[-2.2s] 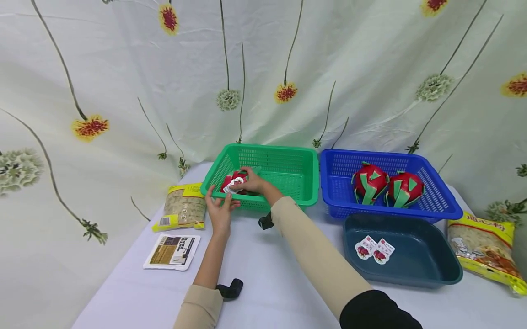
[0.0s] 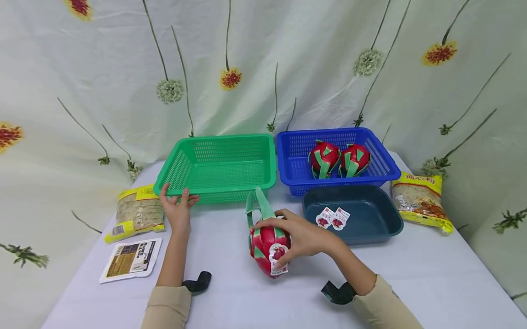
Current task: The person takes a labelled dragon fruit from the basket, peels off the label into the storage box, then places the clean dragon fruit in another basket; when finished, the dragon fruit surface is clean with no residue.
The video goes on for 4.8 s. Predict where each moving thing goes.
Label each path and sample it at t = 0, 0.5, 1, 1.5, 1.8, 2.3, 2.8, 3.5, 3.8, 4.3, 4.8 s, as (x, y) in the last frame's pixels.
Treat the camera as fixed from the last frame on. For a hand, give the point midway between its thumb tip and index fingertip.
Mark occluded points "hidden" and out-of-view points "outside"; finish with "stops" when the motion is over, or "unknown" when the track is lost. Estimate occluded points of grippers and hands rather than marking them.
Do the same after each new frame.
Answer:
red dragon fruit with green leaves: (269, 247) (261, 247) (259, 243) (252, 237) (252, 235) stops
white dragon fruit sticker label: (278, 259) (265, 250) (263, 244) (262, 236) (262, 233) (262, 233) (260, 233) (260, 234) (259, 234) (321, 211) (353, 222)
left hand: (167, 185) (166, 185) (167, 185) (163, 185) (171, 184) (246, 231) stops
right hand: (254, 244) (251, 236) (258, 228) (256, 225) (257, 225) (258, 224) (259, 222) (260, 225) (261, 228) (322, 200) (342, 209)

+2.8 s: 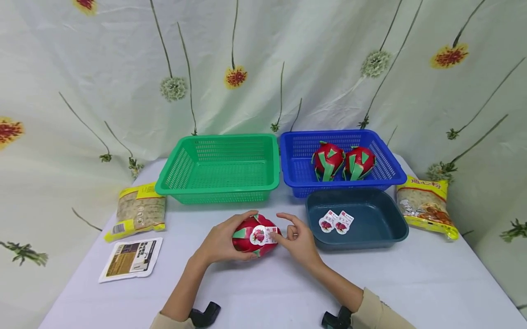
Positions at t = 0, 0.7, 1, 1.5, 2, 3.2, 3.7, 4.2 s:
red dragon fruit with green leaves: (254, 236) (254, 235) (254, 234) (257, 235) (256, 234) (256, 233) (270, 221) (336, 154)
white dragon fruit sticker label: (263, 236) (263, 236) (262, 236) (326, 215) (357, 226) stops
left hand: (247, 233) (246, 233) (246, 233) (246, 233) (245, 232) (244, 231) (260, 218) (325, 152)
right hand: (262, 224) (263, 227) (264, 230) (327, 204) (346, 212) (340, 221) (349, 203) (377, 167)

